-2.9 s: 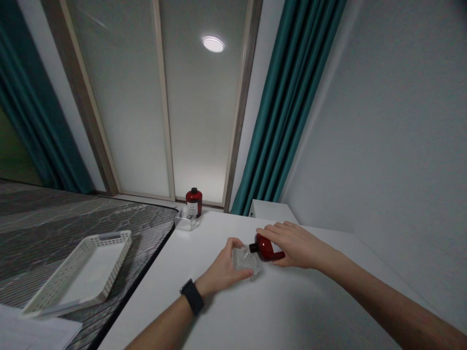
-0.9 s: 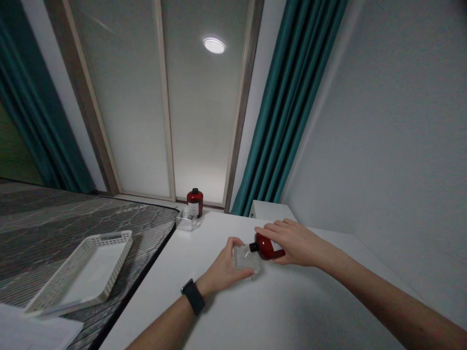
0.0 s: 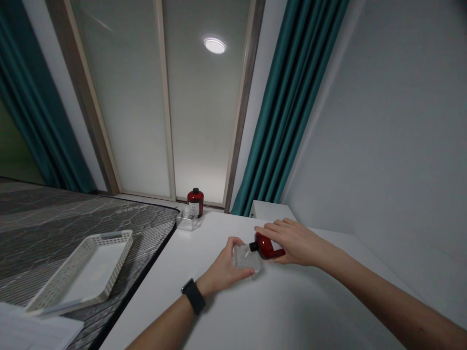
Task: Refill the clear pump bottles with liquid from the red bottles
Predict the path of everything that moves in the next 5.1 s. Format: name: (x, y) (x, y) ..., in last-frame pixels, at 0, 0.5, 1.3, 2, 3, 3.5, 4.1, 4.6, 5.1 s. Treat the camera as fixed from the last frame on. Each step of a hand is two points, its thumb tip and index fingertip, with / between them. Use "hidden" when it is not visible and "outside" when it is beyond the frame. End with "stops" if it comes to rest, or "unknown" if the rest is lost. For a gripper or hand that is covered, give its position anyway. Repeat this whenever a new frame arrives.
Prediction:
right hand: (271, 258)/(255, 232) (270, 258)/(256, 232) (270, 257)/(256, 233) (271, 257)/(256, 234) (269, 258)/(252, 232) (266, 254)/(263, 223) (266, 251)/(271, 228) (272, 251)/(275, 229) (268, 247)/(272, 232)

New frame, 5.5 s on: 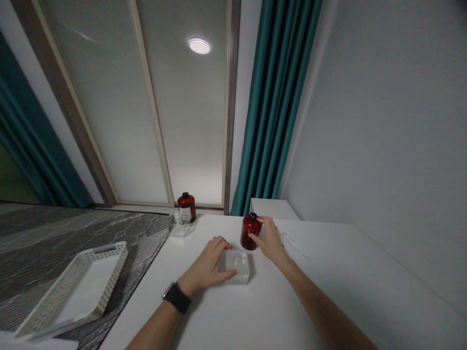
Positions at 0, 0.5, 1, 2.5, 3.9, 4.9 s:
clear square bottle: (236, 266) (236, 266) (241, 265) (241, 264) (247, 269) (247, 269)
white pump head with tube: (288, 239) (288, 239) (288, 239) (292, 239) (260, 240) (253, 248)
left hand: (235, 272)/(233, 254) (234, 273)/(232, 254) (238, 269)/(238, 252) (236, 269)/(239, 250) (243, 276)/(244, 254) (244, 277)/(244, 253)
right hand: (251, 232)/(255, 220) (253, 234)/(256, 218) (252, 272)/(248, 246) (289, 241)/(290, 238) (261, 244)/(259, 235) (252, 253)/(251, 240)

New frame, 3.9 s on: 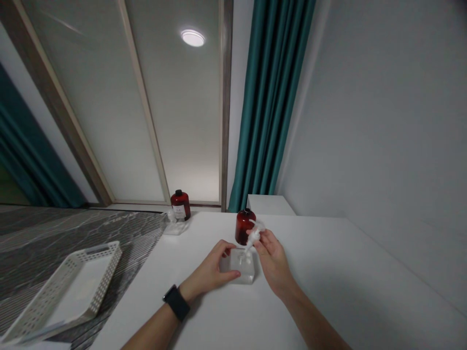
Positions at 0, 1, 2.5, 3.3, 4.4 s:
white pump head with tube: (253, 236) (246, 244) (244, 253) stops
right hand: (255, 240)/(252, 231) (246, 250)/(245, 237) (245, 263)/(246, 234) (243, 261)/(245, 235) (241, 261)/(243, 236)

